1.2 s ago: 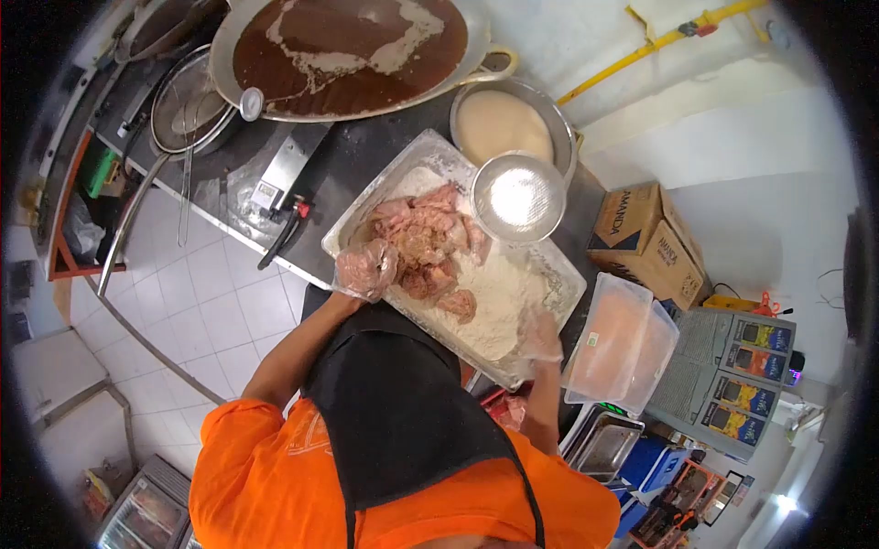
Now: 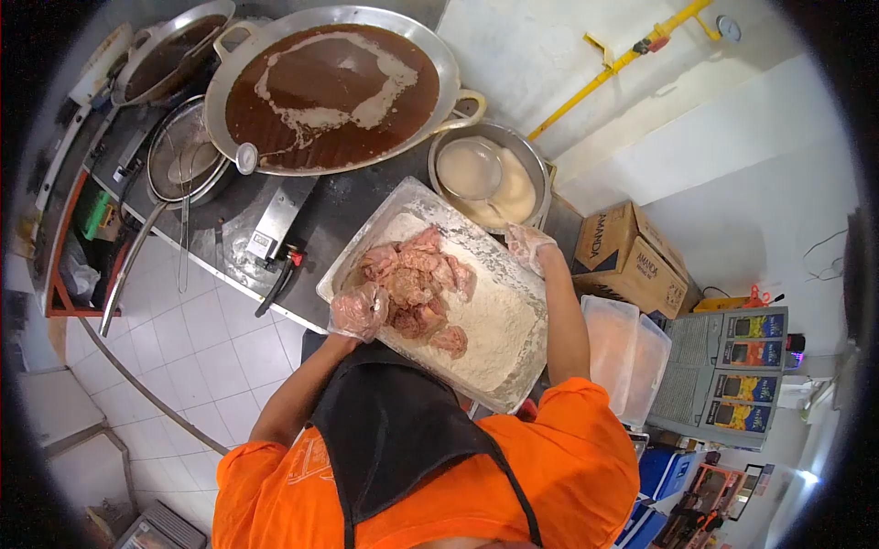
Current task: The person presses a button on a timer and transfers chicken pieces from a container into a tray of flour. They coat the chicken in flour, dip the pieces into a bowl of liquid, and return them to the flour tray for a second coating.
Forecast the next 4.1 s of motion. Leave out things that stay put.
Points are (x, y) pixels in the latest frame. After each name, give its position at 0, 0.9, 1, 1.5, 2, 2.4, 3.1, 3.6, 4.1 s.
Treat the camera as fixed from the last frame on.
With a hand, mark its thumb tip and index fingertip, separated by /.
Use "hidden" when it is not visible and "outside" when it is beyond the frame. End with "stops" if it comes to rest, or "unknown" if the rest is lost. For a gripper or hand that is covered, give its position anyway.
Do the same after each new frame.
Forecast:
metal mesh strainer with handle: (472, 173) (516, 178) (515, 182) (471, 179) (480, 195) (496, 208) stops
left hand: (380, 293)/(372, 297) (381, 295)/(373, 299) (381, 296)/(373, 298) (381, 294)/(372, 299) (385, 297)/(375, 297) (388, 294)/(378, 296) (446, 351)/(437, 343) (474, 371)/(467, 368) (442, 315)/(453, 324)
right hand: (509, 224)/(508, 232) (571, 204)/(577, 206) (569, 212)/(577, 218) (510, 220)/(514, 230) (523, 249)/(528, 248) (506, 321)/(512, 312) (487, 352)/(482, 339) (481, 357)/(483, 345) (468, 302)/(479, 287)

